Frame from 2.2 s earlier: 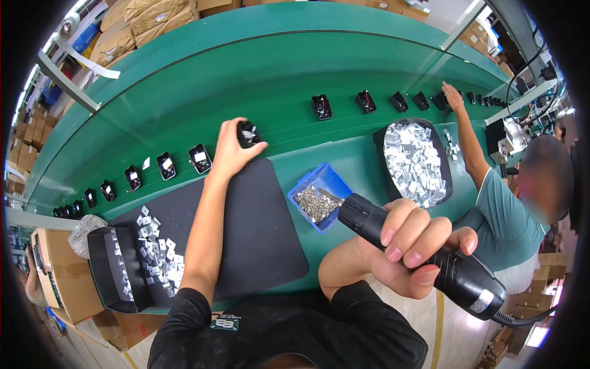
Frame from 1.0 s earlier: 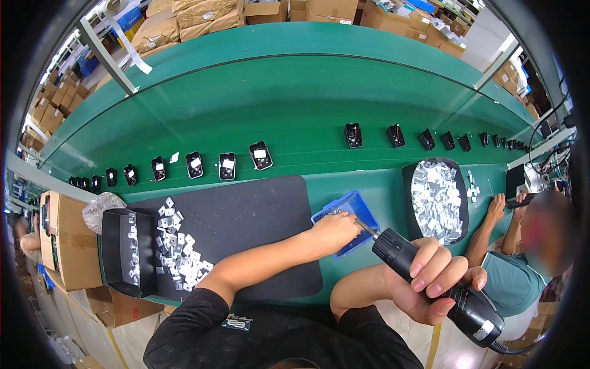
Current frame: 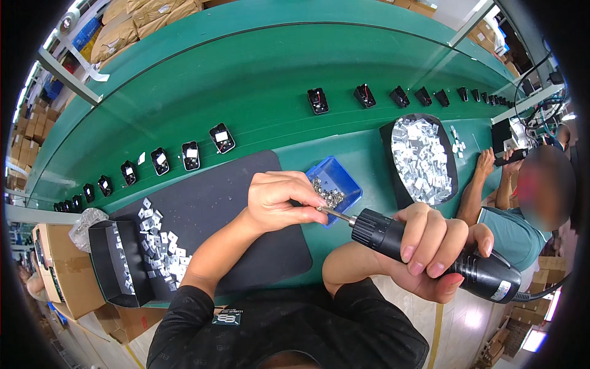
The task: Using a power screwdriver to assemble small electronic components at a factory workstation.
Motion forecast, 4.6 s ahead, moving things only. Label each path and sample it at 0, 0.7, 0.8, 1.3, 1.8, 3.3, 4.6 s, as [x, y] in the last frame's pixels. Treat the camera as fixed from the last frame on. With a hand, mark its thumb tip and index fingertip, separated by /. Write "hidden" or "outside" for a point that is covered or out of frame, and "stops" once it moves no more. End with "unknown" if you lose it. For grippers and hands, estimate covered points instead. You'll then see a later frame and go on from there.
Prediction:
black power screwdriver: [431, 254] [431, 252] [429, 254] [444, 230] [452, 235] [463, 217] [430, 215]
black plastic housing: [317, 101] [317, 101] [317, 101] [317, 101] [317, 101] [304, 105] [321, 179]
small square metal plate: hidden hidden hidden hidden [146, 200] [302, 105] [319, 171]
left hand: [325, 220]/[320, 202] [324, 227]/[319, 207] [325, 223]/[320, 204] [217, 183]/[208, 169] [152, 203]/[144, 197] [304, 123]/[293, 90] [322, 206]/[331, 152]
right hand: [458, 287]/[495, 241] [457, 285]/[496, 240] [456, 286]/[496, 242] [471, 251]/[492, 210] [473, 254]/[493, 210] [474, 235]/[488, 200] [443, 229]/[475, 183]

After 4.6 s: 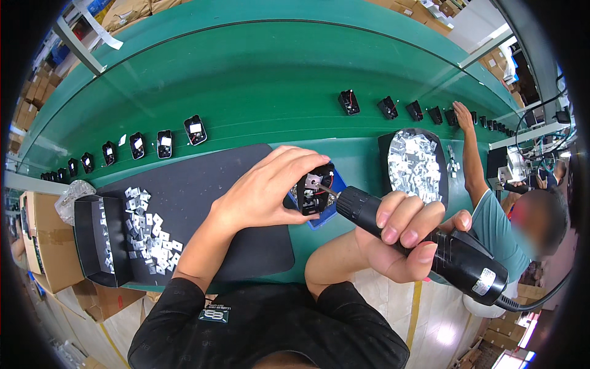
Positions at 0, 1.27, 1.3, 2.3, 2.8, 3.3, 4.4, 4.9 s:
black power screwdriver: [419, 242] [415, 237] [414, 236] [422, 275] [422, 270] [424, 267] [421, 269] [415, 270]
black plastic housing: [314, 189] [310, 192] [310, 191] [212, 130] stops
small square metal plate: [313, 181] [307, 183] [307, 182] [212, 127] stops
left hand: [310, 211]/[328, 159] [304, 213]/[321, 163] [304, 213]/[321, 162] [331, 199]/[329, 194] [332, 201]/[328, 195] [336, 200]/[336, 193] [311, 219]/[310, 197] [309, 221]/[310, 198]
right hand: [431, 257]/[470, 217] [406, 243]/[444, 219] [406, 240]/[448, 213] [422, 303]/[460, 275] [423, 295]/[461, 268] [425, 292]/[463, 263] [431, 299]/[468, 265] [431, 305]/[465, 271]

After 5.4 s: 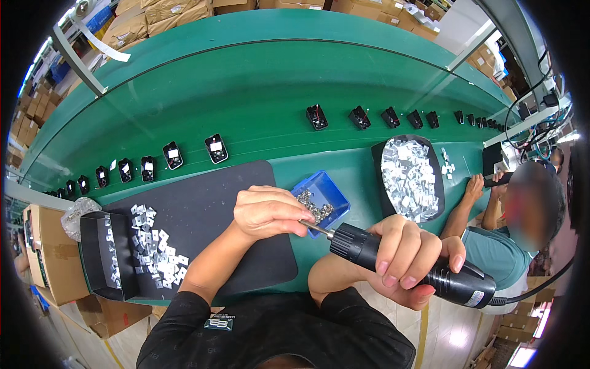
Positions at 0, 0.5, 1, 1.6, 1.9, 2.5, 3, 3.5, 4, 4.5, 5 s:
black power screwdriver: [410, 264] [415, 263] [440, 259] [449, 255] [435, 238] [427, 235] [425, 232] [427, 229] [425, 238] stops
black plastic housing: [316, 117] [316, 117] [316, 117] [299, 124] [239, 175] [229, 220] [233, 219] stops
small square metal plate: hidden hidden hidden hidden hidden hidden hidden hidden [154, 212] [187, 214] [227, 214]
small square metal plate: hidden hidden hidden hidden hidden [164, 236] [167, 233] [174, 232] [183, 233] stops
left hand: [307, 234]/[306, 214] [312, 223]/[313, 207] [307, 140]/[297, 116] [302, 138]/[296, 122] [250, 194]/[240, 185] [236, 242]/[233, 228] [169, 238]/[162, 229] [180, 233]/[173, 228] [157, 218]/[154, 208] [232, 225]/[230, 218] [232, 217]/[228, 201]
right hand: [433, 294]/[465, 260] [431, 296]/[463, 261] [438, 284]/[468, 248] [447, 274]/[467, 243] [459, 257]/[477, 218] [463, 254]/[475, 221] [462, 252]/[474, 219] [462, 250]/[473, 216] [459, 259]/[472, 222] [458, 261]/[469, 225] [458, 260]/[476, 222]

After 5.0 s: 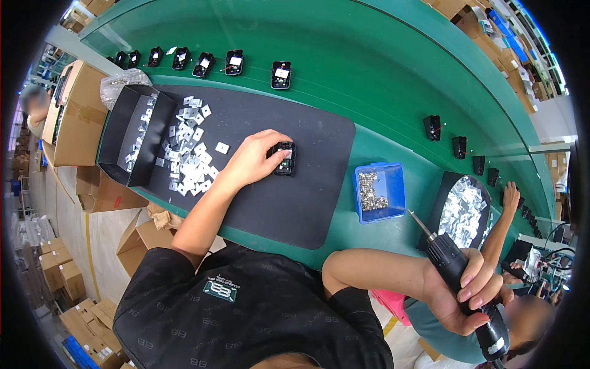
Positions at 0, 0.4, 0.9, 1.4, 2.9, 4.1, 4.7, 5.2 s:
black power screwdriver: [467, 292] [467, 290] [451, 282] [453, 283] [473, 307] [471, 308] [465, 298] [463, 300]
black plastic housing: [284, 159] [292, 160] [344, 196] [353, 205] [352, 98] [337, 89] stops
small square metal plate: [281, 152] [294, 157] [351, 191] [360, 201] [358, 95] [338, 87] stops
left hand: [286, 158]/[290, 140] [289, 183]/[294, 136] [338, 218]/[361, 171] [344, 226]/[373, 178] [355, 108]/[360, 83] [376, 208]/[375, 205] [368, 212]/[370, 202] [373, 220]/[375, 213]
right hand: [480, 327]/[510, 301] [480, 326]/[512, 297] [463, 322]/[510, 286] [459, 321]/[503, 287] [470, 329]/[501, 314] [469, 333]/[501, 317] [471, 332]/[507, 307] [463, 338]/[504, 313]

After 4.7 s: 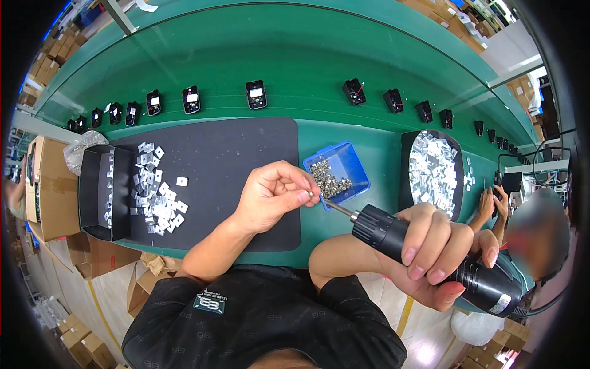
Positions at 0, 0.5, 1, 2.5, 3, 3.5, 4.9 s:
black power screwdriver: [435, 258] [431, 261] [433, 256] [422, 254] [442, 257] [444, 252] [463, 237]
small square metal plate: [182, 182] [182, 182] [182, 182] [182, 182] [186, 179] [190, 171] [317, 81]
right hand: [457, 297]/[500, 252] [448, 307]/[497, 261] [453, 297]/[500, 249] [434, 299]/[473, 277] [453, 299]/[487, 273] [453, 288]/[493, 259] [457, 267]/[489, 244]

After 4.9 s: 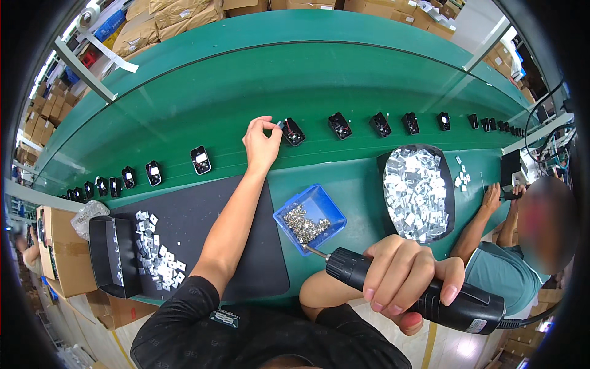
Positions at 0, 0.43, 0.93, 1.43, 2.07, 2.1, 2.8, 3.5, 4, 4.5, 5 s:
black power screwdriver: [415, 291] [414, 294] [412, 296] [406, 287] [395, 291] [395, 291] [384, 284] [411, 294] [402, 303] [403, 308] [399, 306]
black plastic housing: [292, 132] [292, 132] [291, 132] [289, 194] [271, 234] [271, 233] [274, 219] [221, 163] stops
small square metal plate: [279, 125] [283, 129] [289, 130] [293, 187] [273, 226] [272, 226] [275, 210] [221, 161] stops
left hand: [277, 129]/[274, 129] [281, 131]/[277, 130] [290, 147]/[277, 119] [300, 214]/[304, 162] [299, 243]/[315, 199] [299, 243]/[315, 200] [291, 233]/[308, 186] [285, 173]/[285, 166] [320, 222]/[319, 220] [340, 210]/[341, 207] [347, 212]/[345, 204]
right hand: [408, 322]/[450, 295] [403, 324]/[446, 298] [400, 325]/[443, 301] [419, 320]/[467, 279] [415, 326]/[464, 285] [415, 325]/[463, 284] [393, 312]/[448, 274] [432, 328]/[477, 291] [419, 342]/[470, 306] [416, 341]/[461, 313] [414, 339]/[459, 310]

